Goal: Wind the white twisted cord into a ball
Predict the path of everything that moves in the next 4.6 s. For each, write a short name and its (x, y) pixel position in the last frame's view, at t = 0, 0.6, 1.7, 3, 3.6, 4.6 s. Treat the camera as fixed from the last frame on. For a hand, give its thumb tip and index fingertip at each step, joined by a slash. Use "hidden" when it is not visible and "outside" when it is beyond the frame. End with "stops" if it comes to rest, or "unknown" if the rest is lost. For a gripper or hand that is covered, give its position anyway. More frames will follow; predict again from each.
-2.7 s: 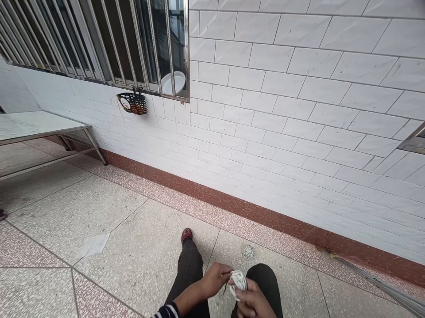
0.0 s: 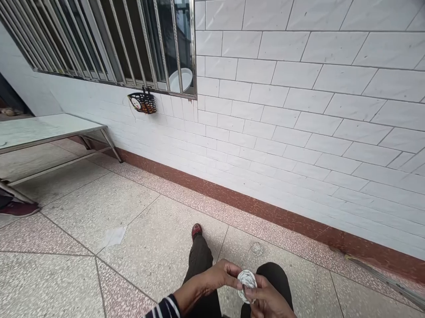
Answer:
white twisted cord ball: (247, 284) (251, 261) (268, 243) (252, 249) (247, 273) (256, 259)
left hand: (246, 291)/(248, 285) (250, 265)/(251, 261) (258, 258)/(255, 266) (246, 263)/(241, 270) (245, 261)/(242, 270) (248, 287)/(241, 296)
right hand: (246, 288)/(241, 280) (251, 267)/(248, 259) (271, 242)/(267, 236) (255, 249)/(254, 253) (247, 271)/(246, 269) (257, 265)/(256, 264)

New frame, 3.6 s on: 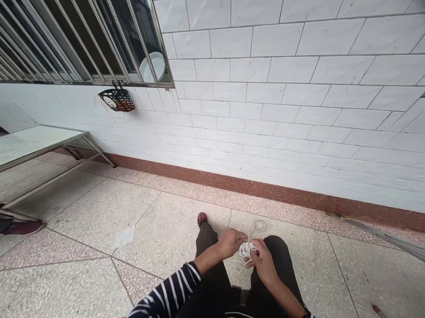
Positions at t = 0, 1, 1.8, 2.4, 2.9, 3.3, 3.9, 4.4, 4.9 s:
white twisted cord ball: (247, 250) (254, 237) (270, 224) (292, 228) (252, 226) (253, 221) (246, 258) (249, 249) (246, 259)
left hand: (245, 240)/(243, 249) (250, 261)/(244, 270) (244, 240)/(245, 248) (221, 187)/(223, 187) (252, 232)/(255, 223) (251, 232)/(252, 244) (236, 242)/(234, 252) (245, 264)/(244, 277) (239, 282)/(239, 288)
right hand: (247, 249)/(246, 247) (255, 242)/(254, 241) (274, 229)/(274, 223) (296, 236)/(295, 222) (256, 231)/(254, 225) (254, 223)/(255, 220) (247, 263)/(248, 259) (249, 254)/(253, 250) (246, 264)/(248, 263)

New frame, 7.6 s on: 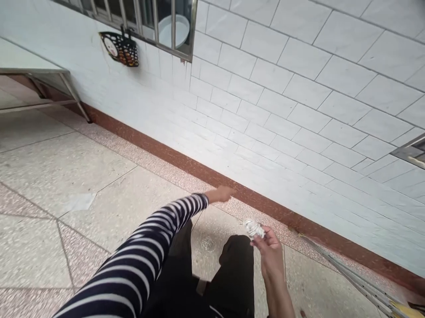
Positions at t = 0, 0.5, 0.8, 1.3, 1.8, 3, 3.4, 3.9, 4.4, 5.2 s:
white twisted cord ball: (254, 230) (229, 228) (232, 229) (241, 230) (222, 240) (228, 235) (226, 230) (209, 258) (221, 243) (207, 255)
left hand: (240, 193)/(241, 193) (230, 239)/(227, 246) (225, 249)/(219, 257) (213, 250)/(214, 253) (224, 245)/(222, 256) (216, 254)/(214, 262) (218, 248)/(214, 257) (210, 247)/(205, 254) (214, 256)/(208, 267) (210, 242)/(207, 250)
right hand: (252, 234)/(255, 226) (232, 231)/(231, 230) (233, 231)/(233, 231) (244, 237)/(245, 234) (225, 243)/(226, 241) (231, 238)/(231, 237) (228, 234)/(229, 232) (207, 265)/(211, 259) (222, 248)/(225, 246) (213, 264)/(213, 258)

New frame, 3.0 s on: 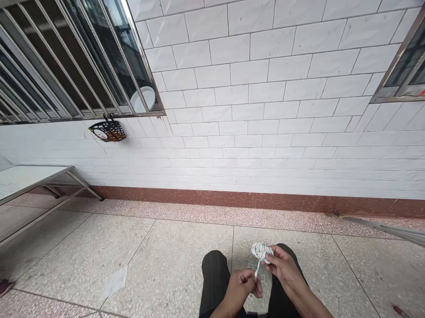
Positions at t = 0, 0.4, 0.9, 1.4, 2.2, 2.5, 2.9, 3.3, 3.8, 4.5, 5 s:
white twisted cord ball: (262, 252) (258, 248) (255, 286) (260, 264) (251, 283) (256, 270) (264, 253) (258, 289) (263, 285) (269, 246) (291, 242)
left hand: (259, 278)/(261, 287) (258, 271)/(259, 283) (251, 273)/(249, 284) (260, 281)/(258, 297) (249, 268)/(250, 278) (254, 272)/(256, 282) (253, 289)/(250, 299) (252, 274)/(249, 280) (261, 278)/(260, 282) (251, 272)/(254, 280) (240, 204)/(243, 205)
right hand: (264, 254)/(265, 253) (260, 251)/(261, 248) (256, 294)/(258, 286) (262, 269)/(264, 266) (263, 291)/(260, 283) (261, 277)/(260, 268) (265, 259)/(263, 252) (263, 302)/(258, 286) (267, 290)/(263, 281) (271, 253)/(270, 245) (292, 250)/(289, 235)

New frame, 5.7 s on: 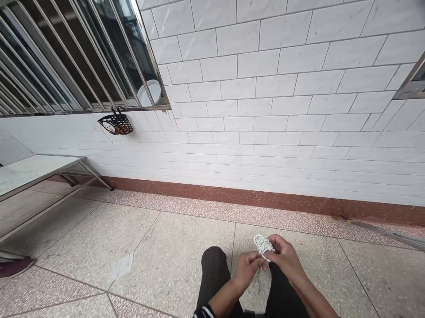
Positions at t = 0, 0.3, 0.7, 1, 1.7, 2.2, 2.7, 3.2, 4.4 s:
white twisted cord ball: (264, 246) (267, 244) (260, 282) (265, 258) (269, 248) (271, 238) (284, 239) (265, 257) (366, 244)
left hand: (267, 259)/(268, 270) (256, 277)/(258, 291) (256, 269)/(257, 281) (259, 276)/(260, 290) (265, 277)/(264, 287) (257, 261)/(255, 272) (249, 261)/(251, 271) (256, 256)/(257, 265) (247, 205)/(246, 206)
right hand: (266, 253)/(267, 248) (271, 251)/(269, 245) (266, 295)/(260, 282) (266, 264)/(266, 259) (270, 255)/(272, 251) (272, 245)/(274, 238) (284, 241)/(283, 236) (267, 268)/(267, 259) (354, 248)/(360, 226)

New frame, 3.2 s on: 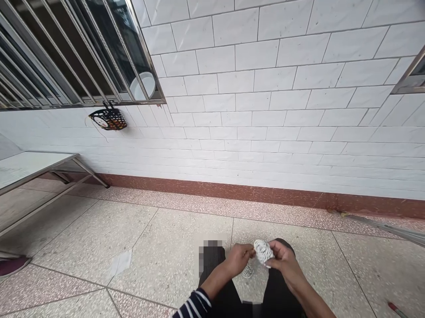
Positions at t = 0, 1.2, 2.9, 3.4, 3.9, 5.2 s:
white twisted cord ball: (263, 252) (361, 238) (261, 251) (266, 248) (255, 275) (259, 271)
left hand: (254, 251)/(255, 260) (245, 201)/(244, 202) (246, 256)/(249, 265) (256, 277)/(253, 286) (251, 266)/(250, 274) unknown
right hand: (265, 262)/(264, 253) (351, 242)/(357, 221) (263, 256)/(258, 248) (268, 254)/(268, 252) (258, 292)/(260, 279) (268, 274)/(257, 266)

